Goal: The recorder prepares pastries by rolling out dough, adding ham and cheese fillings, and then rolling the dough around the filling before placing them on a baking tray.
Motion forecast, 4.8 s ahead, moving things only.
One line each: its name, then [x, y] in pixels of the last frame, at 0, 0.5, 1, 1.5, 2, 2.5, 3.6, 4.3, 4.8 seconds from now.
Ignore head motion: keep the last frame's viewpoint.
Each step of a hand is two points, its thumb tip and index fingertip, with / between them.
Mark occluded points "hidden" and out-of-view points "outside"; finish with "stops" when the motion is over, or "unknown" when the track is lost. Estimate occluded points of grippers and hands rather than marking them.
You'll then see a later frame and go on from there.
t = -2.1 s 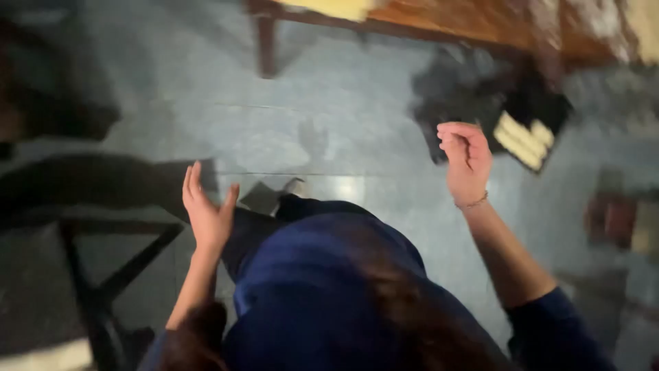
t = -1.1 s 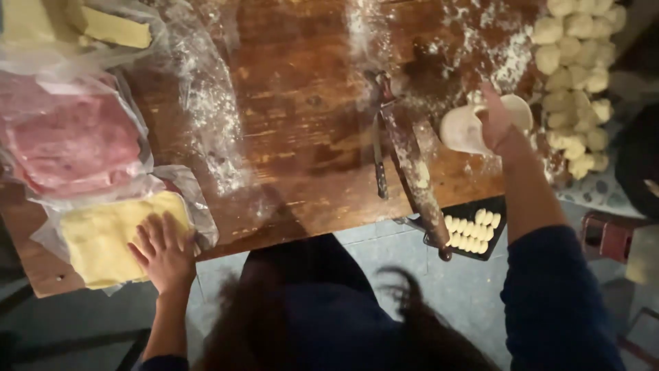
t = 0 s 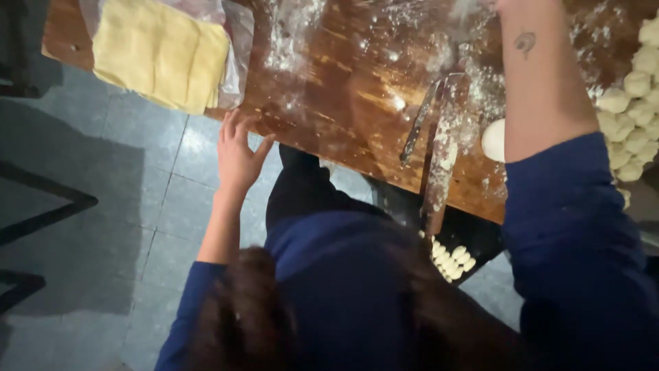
large piece of dough: hidden hidden hidden outside outside [354, 62] [395, 49] [368, 86] [368, 86]
black-handled knife: [416, 129] [416, 129] [416, 129] [416, 129] [416, 129] [416, 129] [416, 129] [400, 162] [313, 128]
left hand: [272, 138]/[255, 119] [275, 136]/[259, 117] [278, 133]/[266, 113] [271, 126]/[284, 117] [283, 102]/[286, 85] [337, 73]/[320, 45] [360, 48]/[369, 9] [306, 141]/[313, 109] [278, 123]/[278, 139]
right hand: [461, 13]/[446, 40] outside/[443, 21] [580, 151]/[600, 153] outside outside [351, 42]/[366, 9] [407, 70]/[443, 15] [383, 191]/[407, 181] [401, 184]/[430, 171]

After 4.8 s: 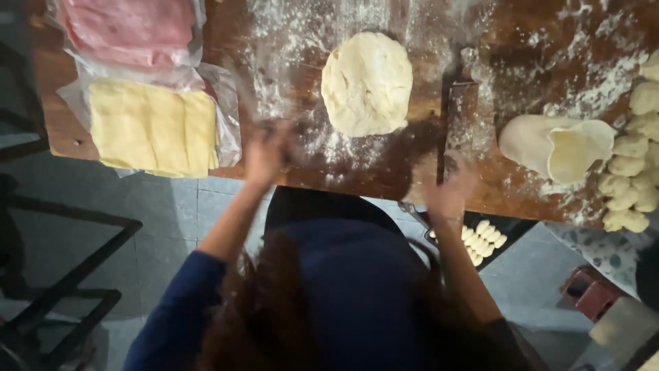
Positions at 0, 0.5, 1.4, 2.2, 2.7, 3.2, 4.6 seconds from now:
large piece of dough: [367, 85] [367, 85] [375, 37] outside outside [383, 25] [373, 80]
wooden rolling pin: [460, 134] [377, 120] [367, 91] outside [382, 27] [365, 118] [461, 171]
black-handled knife: [313, 129] [200, 113] stops
left hand: [284, 125]/[287, 140] [306, 109]/[282, 63] [301, 101]/[265, 47] outside [311, 39]/outside [295, 145]/[271, 77] [422, 39]/outside
right hand: [419, 170]/[450, 154] [417, 162]/[434, 133] [411, 155]/[434, 130] outside [455, 59]/[476, 44] [408, 160]/[437, 136] [417, 227]/[448, 225]

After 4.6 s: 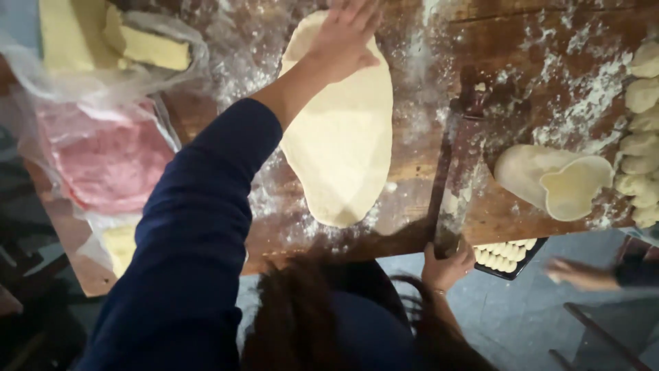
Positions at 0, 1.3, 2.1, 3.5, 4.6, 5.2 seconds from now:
large piece of dough: [338, 122] [367, 121] [341, 148] [339, 109] [340, 115] [338, 99]
wooden rolling pin: [460, 175] [462, 175] [365, 201] [345, 103] [358, 72] [329, 158]
left hand: [378, 63]/[379, 13] [317, 97]/[325, 94] [310, 215]/[292, 189] [285, 63]/[269, 7] unknown
right hand: [426, 243]/[458, 237] [346, 213]/[349, 197] [425, 247]/[427, 212] [453, 131]/[474, 110] [437, 71]/[492, 50] [386, 183]/[421, 149]

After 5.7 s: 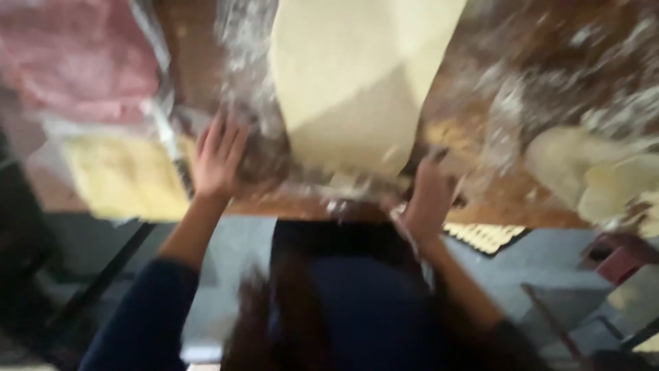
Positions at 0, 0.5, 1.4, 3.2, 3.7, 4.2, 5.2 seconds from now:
large piece of dough: [358, 72] [363, 84] [363, 77] [334, 53] [376, 27] [391, 65] [391, 105]
wooden rolling pin: [335, 183] [364, 32] [385, 4] [482, 160] stops
left hand: [264, 157]/[238, 114] [276, 65]/outside unknown
right hand: [385, 191]/[423, 160] [476, 33]/outside outside [369, 131]/[405, 119] [394, 161]/[403, 121] [316, 196]/[324, 157] [421, 167]/[429, 155]

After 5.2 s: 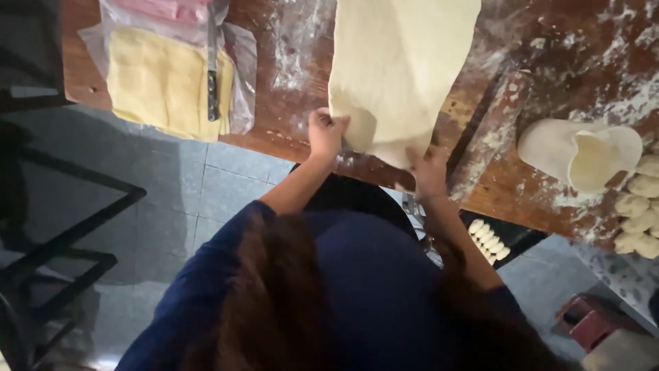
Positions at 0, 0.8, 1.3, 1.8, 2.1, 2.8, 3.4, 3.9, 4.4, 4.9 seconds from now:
large piece of dough: [396, 67] [395, 63] [393, 16] outside outside [360, 8] stops
wooden rolling pin: [490, 139] [368, 155] [389, 60] outside outside [342, 145] [471, 112] [448, 109] hidden hidden
slice of ham: [165, 8] [165, 8] [165, 8] [165, 8] [165, 8] [165, 8] [165, 8] [165, 8] [165, 8] outside
left hand: [346, 117]/[333, 110] [316, 146]/[305, 114] [323, 44]/outside outside outside [291, 126]/[264, 100] [255, 140]/[241, 132] [208, 107]/[199, 99] [118, 83]/[127, 82] [131, 6]/[144, 8]
right hand: [412, 148]/[419, 143] [424, 191]/[430, 159] [472, 53]/[527, 28] [501, 38]/[547, 21] outside [395, 169]/[412, 139] [441, 171]/[471, 158] [357, 66]/[366, 36] outside outside

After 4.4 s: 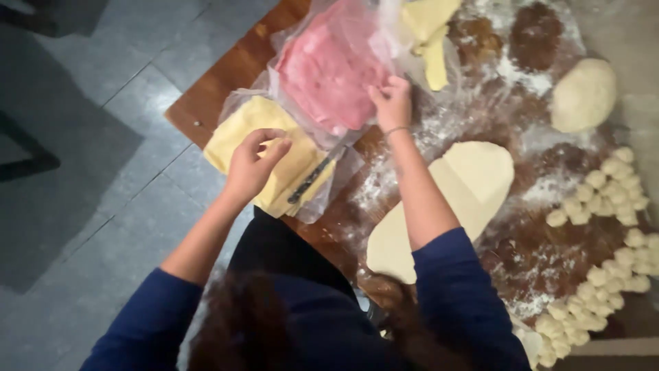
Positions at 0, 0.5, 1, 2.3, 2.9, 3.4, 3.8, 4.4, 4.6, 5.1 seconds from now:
slice of ham: [335, 70] [354, 67] [362, 74] [383, 109] [376, 108] [371, 104] [373, 103] [366, 96] stops
left hand: [287, 144]/[282, 137] [355, 127]/[349, 121] [369, 110]/[374, 113] [376, 114]/[367, 126] [372, 109]/[372, 118] [382, 123]/[378, 111] [386, 130]/[372, 103] [370, 109]/[376, 110] [372, 110]/[376, 110] [378, 119]/[365, 109]
right hand: [369, 91]/[388, 77] [398, 85]/[406, 84] [380, 116]/[384, 103] [403, 118]/[415, 111] [380, 127]/[389, 115] [393, 114]/[388, 111] [401, 113]/[393, 109] [368, 125]/[376, 112] [385, 116]/[385, 109] [385, 111]/[376, 108]

